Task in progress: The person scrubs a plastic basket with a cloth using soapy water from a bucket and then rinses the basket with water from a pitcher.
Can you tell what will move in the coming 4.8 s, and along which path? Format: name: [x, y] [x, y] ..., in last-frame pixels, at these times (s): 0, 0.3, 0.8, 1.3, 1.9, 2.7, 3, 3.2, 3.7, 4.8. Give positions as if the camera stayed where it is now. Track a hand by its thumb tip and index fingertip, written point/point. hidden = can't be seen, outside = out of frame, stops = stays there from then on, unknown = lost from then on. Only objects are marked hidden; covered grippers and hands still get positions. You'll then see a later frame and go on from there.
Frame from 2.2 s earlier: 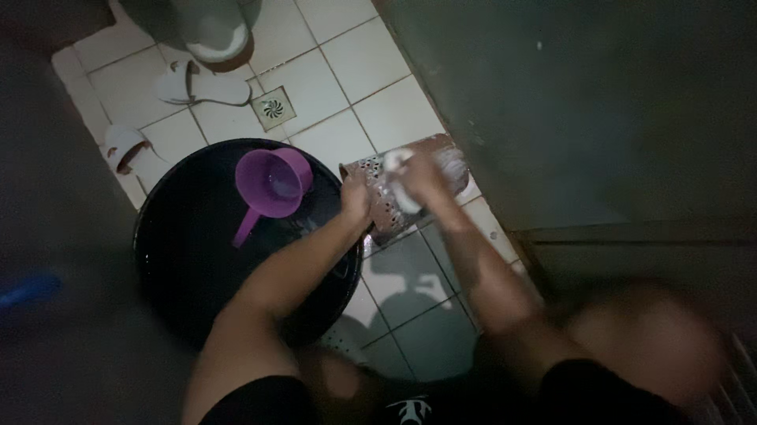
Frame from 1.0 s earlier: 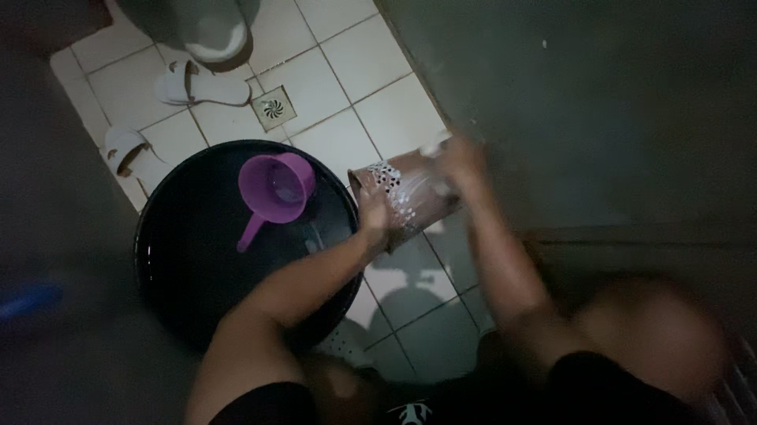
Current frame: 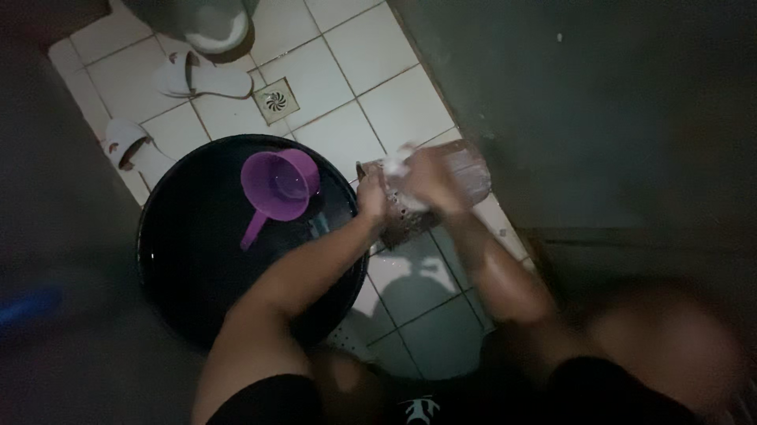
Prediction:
brown perforated plastic basket: [422, 190] [424, 189] [418, 180] [415, 180] [428, 176] [413, 153] [405, 157] [409, 155] [412, 165] [415, 168]
white scrubber: [400, 170] [473, 145] [467, 141] [449, 141] [394, 163] [422, 130] [442, 126] [397, 148] [401, 157] [456, 131]
left hand: [371, 163]/[387, 178] [384, 171]/[397, 181] [381, 175]/[380, 168] [384, 177]/[396, 178] [379, 155]/[387, 170] [386, 168]/[386, 169] [374, 166]/[375, 171] [377, 165]/[379, 159] [381, 176]/[376, 170] [402, 197]/[389, 174]
right hand: [392, 178]/[407, 159] [453, 139]/[464, 129] [448, 142]/[466, 124] [434, 146]/[446, 135] [394, 161]/[406, 140] [409, 143]/[427, 121] [432, 129]/[449, 108] [399, 149]/[403, 124] [403, 152]/[426, 129] [436, 124]/[454, 112]

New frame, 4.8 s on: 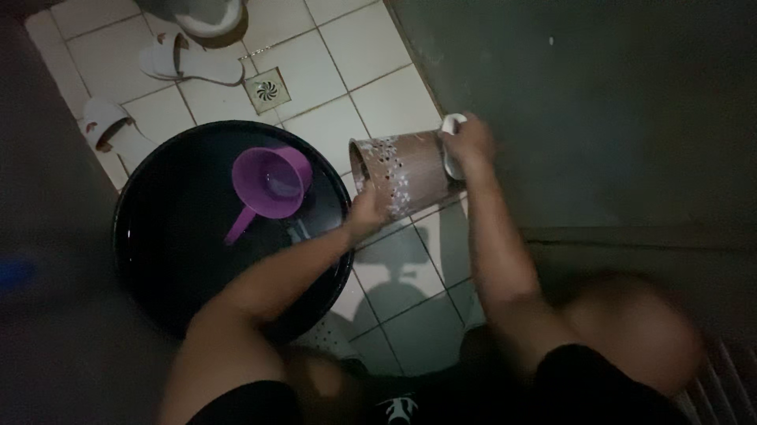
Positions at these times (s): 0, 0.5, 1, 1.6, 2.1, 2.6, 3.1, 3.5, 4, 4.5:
white scrubber: [450, 139] [441, 137] [421, 157] [457, 141] [437, 140] [401, 157] [374, 161] [374, 167] [375, 160] [403, 150]
left hand: [394, 201]/[382, 178] [390, 211]/[387, 196] [387, 194]/[387, 167] [380, 198]/[375, 177] [389, 202]/[386, 177] [391, 203]/[386, 172] [401, 193]/[385, 161] [397, 203]/[394, 187] [401, 209]/[381, 183] [380, 199]/[369, 186]
right hand: [431, 131]/[447, 121] [421, 135]/[439, 123] [404, 158]/[423, 132] [445, 138]/[462, 124] [424, 143]/[439, 131] [399, 159]/[412, 140] [377, 167]/[396, 143] [372, 173]/[389, 145] [368, 170]/[376, 148] [398, 149]/[409, 136]

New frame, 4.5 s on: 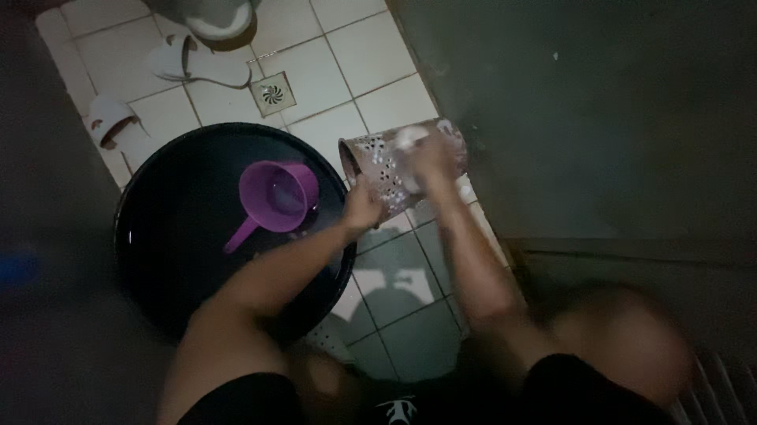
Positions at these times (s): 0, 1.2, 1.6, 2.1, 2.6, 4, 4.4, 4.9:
white scrubber: [407, 149] [437, 134] [393, 146] [398, 138] [409, 135] [423, 114] [423, 106] [412, 103]
left hand: [382, 197]/[371, 184] [371, 177]/[385, 169] [363, 162]/[366, 154] [379, 186]/[372, 177] [365, 157]/[365, 154] [357, 174]/[356, 164] [348, 175]/[352, 166] [349, 173]/[348, 160]
right hand: [401, 147]/[413, 134] [435, 135]/[451, 123] [385, 152]/[398, 126] [392, 144]/[402, 119] [406, 146]/[415, 131] [411, 129]/[423, 123] [401, 116]/[414, 117] [389, 122]/[401, 122]

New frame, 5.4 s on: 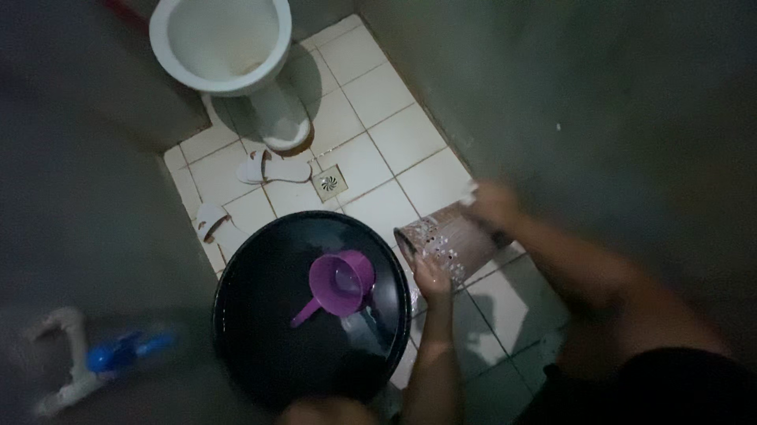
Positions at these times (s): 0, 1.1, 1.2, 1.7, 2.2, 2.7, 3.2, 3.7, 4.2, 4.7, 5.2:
white scrubber: [470, 195] [436, 224] [437, 230] [443, 227] [446, 210] [466, 192] [480, 181] [459, 187] [464, 192] [430, 223] [424, 228]
left hand: [416, 255]/[414, 244] [423, 241]/[421, 236] [419, 238]/[415, 232] [427, 242]/[401, 232] [418, 239]/[402, 231] [416, 236]/[416, 237] [421, 237]/[421, 238] [420, 241]/[417, 236] [418, 238]/[415, 234] [419, 244]/[421, 238] [426, 245]/[428, 241]
right hand: [461, 208]/[468, 210] [440, 235]/[443, 220] [440, 239]/[440, 220] [441, 236]/[445, 217] [442, 221]/[451, 209] [458, 210]/[466, 202] [471, 191]/[481, 180] [448, 202]/[452, 188] [456, 210]/[460, 193] [431, 233]/[433, 216] [427, 235]/[439, 228]

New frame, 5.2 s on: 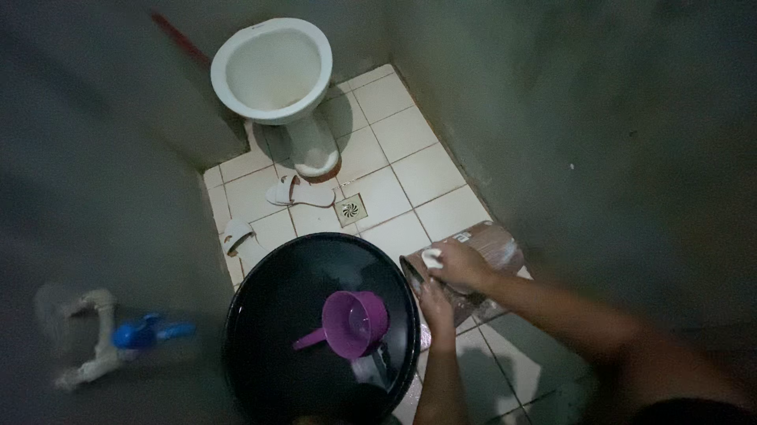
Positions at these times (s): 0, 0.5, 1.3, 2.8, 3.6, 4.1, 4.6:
brown perforated plastic basket: [464, 272] [458, 264] [453, 271] [456, 264] [455, 263] stops
white scrubber: [432, 260] [435, 250] [470, 227] [439, 260] [489, 218] [475, 222] [448, 237]
left hand: [433, 277]/[435, 274] [432, 279]/[436, 279] [434, 276]/[434, 277] [423, 260]/[421, 263] [430, 266]/[429, 268] stops
right hand: [434, 267]/[447, 261] [440, 258]/[450, 246] [462, 242]/[471, 231] [449, 271]/[453, 259] [484, 227]/[493, 217] [464, 232]/[476, 224] [446, 247]/[451, 232]

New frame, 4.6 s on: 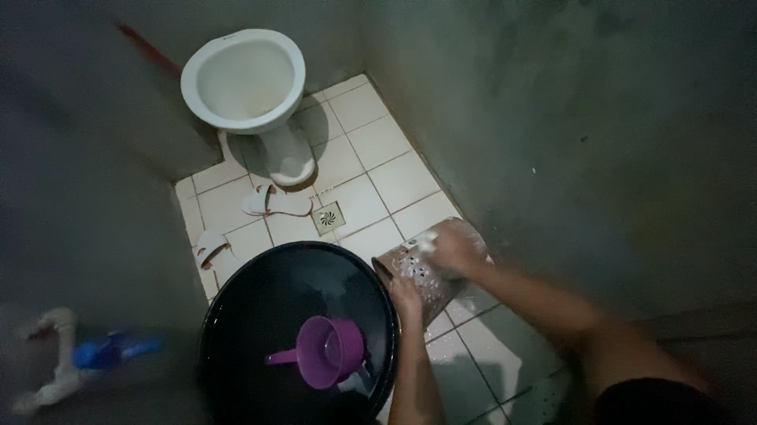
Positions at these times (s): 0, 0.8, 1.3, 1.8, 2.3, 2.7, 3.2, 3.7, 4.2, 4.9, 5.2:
brown perforated plastic basket: [429, 269] [422, 272] [427, 285] [429, 284] [430, 275] [434, 271] stops
white scrubber: [427, 244] [432, 244] [436, 247] [437, 247] [450, 234] [427, 246] [425, 250] [416, 256] [415, 250] [461, 230] [420, 250]
left hand: [407, 273]/[407, 274] [371, 302]/[403, 288] [392, 340]/[431, 320] [407, 315]/[436, 294] [402, 277]/[388, 274] [404, 273]/[394, 265] [401, 272]/[394, 264] [401, 269]/[397, 264] [400, 269]/[396, 263] [402, 269]/[399, 261] [404, 271]/[404, 268]
right hand: [425, 254]/[429, 240] [431, 257]/[438, 240] [432, 258]/[440, 237] [433, 258]/[443, 243] [446, 248]/[454, 229] [426, 253]/[430, 240] [424, 257]/[430, 245] [426, 265]/[428, 252] [414, 263]/[418, 249] [450, 241]/[458, 231] [417, 265]/[421, 251]

